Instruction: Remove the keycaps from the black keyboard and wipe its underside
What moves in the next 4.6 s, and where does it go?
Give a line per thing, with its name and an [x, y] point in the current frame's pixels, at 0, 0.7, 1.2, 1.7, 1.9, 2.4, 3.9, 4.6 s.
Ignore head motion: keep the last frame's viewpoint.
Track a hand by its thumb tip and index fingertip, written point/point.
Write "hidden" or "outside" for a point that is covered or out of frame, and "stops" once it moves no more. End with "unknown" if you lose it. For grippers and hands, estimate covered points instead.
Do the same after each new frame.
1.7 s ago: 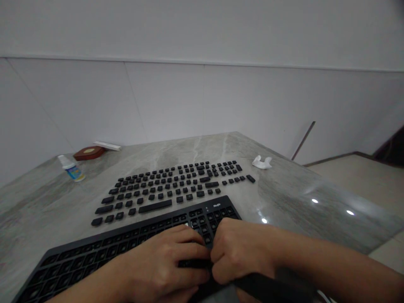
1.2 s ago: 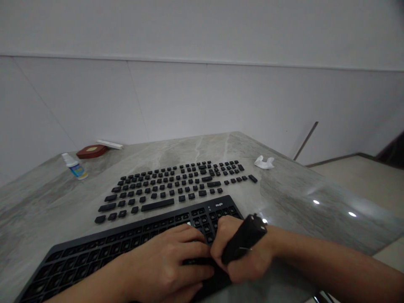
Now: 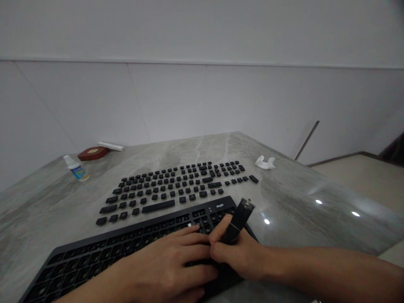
black keycap puller tool: [237, 223] [233, 202] [259, 205] [228, 218] [212, 227] [239, 173] [241, 174] [239, 219]
small black keycap: hidden hidden hidden [206, 231] [218, 212] [235, 184] hidden [230, 190]
left hand: [203, 292]/[221, 278] [220, 260]/[225, 260] [201, 233]/[216, 224] [199, 233]/[208, 236] [200, 233]/[203, 233] [200, 276]/[220, 256] [203, 283]/[223, 260] [207, 284]/[226, 260]
right hand: [213, 254]/[223, 259] [214, 228]/[226, 237] [218, 208]/[220, 227] [205, 228]/[216, 237] [210, 237]/[216, 239] [235, 186]/[243, 189] [224, 175]/[229, 191] [225, 257]/[229, 254]

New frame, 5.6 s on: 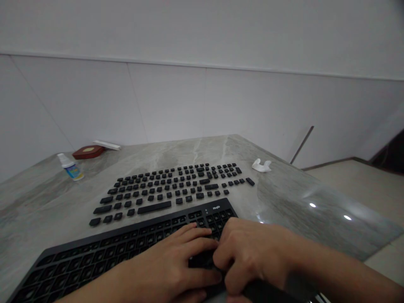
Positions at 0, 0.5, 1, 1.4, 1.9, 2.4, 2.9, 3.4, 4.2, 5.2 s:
black keycap puller tool: [275, 293] [243, 234] [277, 296] [232, 221] [226, 213] [235, 216] [247, 218] [247, 217] [216, 204] [238, 175]
wide black keycap: hidden hidden hidden hidden hidden hidden hidden hidden [199, 233] [238, 191]
left hand: [203, 297]/[226, 283] [200, 295]/[226, 275] [202, 293]/[230, 279] [205, 295]/[227, 272] [200, 301]/[232, 266] outside/[235, 260] [210, 295]/[235, 255] [205, 248]/[216, 250] [191, 234]/[201, 225] [192, 236]/[206, 230]
right hand: outside/[251, 293] [231, 283]/[243, 273] [230, 293]/[250, 287] [216, 256]/[230, 260] [212, 246]/[224, 252] [217, 248]/[232, 251] [222, 250]/[240, 251] [212, 236]/[223, 246] [199, 224]/[204, 232] [236, 186]/[244, 191]

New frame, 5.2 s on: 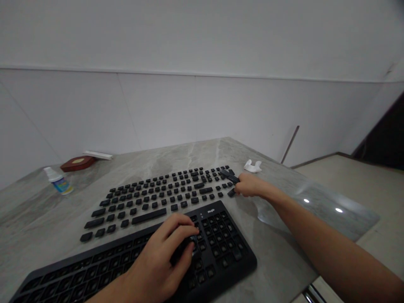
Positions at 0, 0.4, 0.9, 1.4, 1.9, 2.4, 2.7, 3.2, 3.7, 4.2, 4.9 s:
black keycap puller tool: [230, 177] [231, 178] [231, 175] [282, 219] [299, 271] [286, 295] [302, 290] [302, 294] [274, 238] [273, 228] [278, 225]
left hand: [187, 241]/[201, 234] [187, 242]/[201, 237] [187, 247]/[204, 245] [198, 277]/[226, 267] [194, 282]/[227, 269] [190, 281]/[228, 268] [190, 281]/[226, 268] [191, 286]/[227, 269] [202, 302]/[228, 265] [239, 257]/[240, 254] [245, 259]/[246, 261]
right hand: [230, 188]/[237, 192] [229, 191]/[238, 195] [230, 185]/[237, 188] [253, 211]/[247, 235] [249, 260]/[251, 275] [250, 279]/[246, 289] [249, 271]/[246, 279] [249, 271]/[253, 286] [243, 242]/[250, 258] [246, 237]/[252, 252] [248, 229]/[255, 248]

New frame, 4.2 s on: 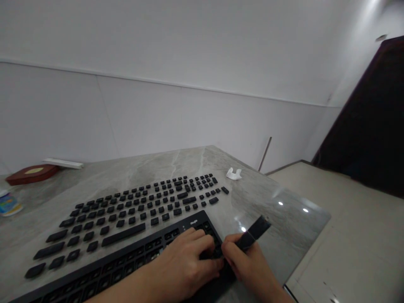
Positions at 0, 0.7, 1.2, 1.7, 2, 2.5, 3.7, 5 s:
black keycap puller tool: [251, 236] [255, 231] [266, 246] [245, 236] [226, 212] [227, 185] [223, 186] [223, 186]
small black keycap: hidden hidden hidden [211, 233] [211, 222] hidden hidden [221, 198]
left hand: [221, 270]/[222, 266] [226, 271]/[227, 274] [216, 257]/[227, 263] [204, 240]/[216, 224] [204, 235]/[213, 215] [200, 236]/[217, 226] [204, 244]/[221, 241] [196, 236]/[210, 229]
right hand: [227, 247]/[233, 262] [229, 238]/[235, 258] [229, 234]/[232, 261] [213, 230]/[215, 252] [212, 206]/[217, 221] [225, 191]/[226, 199] [220, 192]/[223, 199] [221, 194]/[224, 201]

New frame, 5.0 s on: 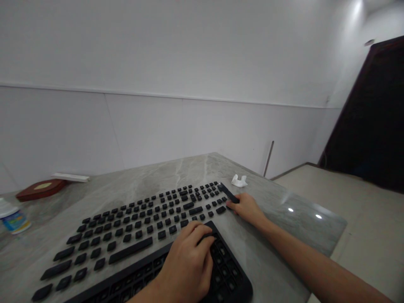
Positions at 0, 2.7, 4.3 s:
black keyboard: [126, 289] outside outside
black keycap puller tool: [229, 194] [245, 223] [246, 232]
left hand: [206, 249]/[220, 241] outside outside
right hand: [228, 202]/[231, 210] [237, 228]/[241, 238] [235, 237]/[234, 236]

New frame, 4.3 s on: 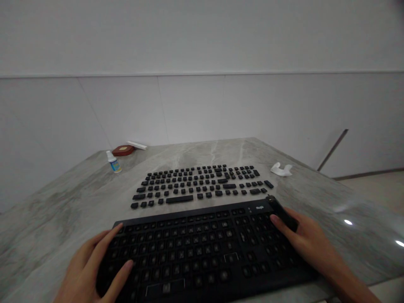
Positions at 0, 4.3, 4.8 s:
black keyboard: [203, 249] [190, 241] [202, 244]
black keycap puller tool: [282, 214] [311, 216] [284, 216]
right hand: [270, 214]/[267, 215] [288, 218]/[309, 245] [270, 215]/[284, 238]

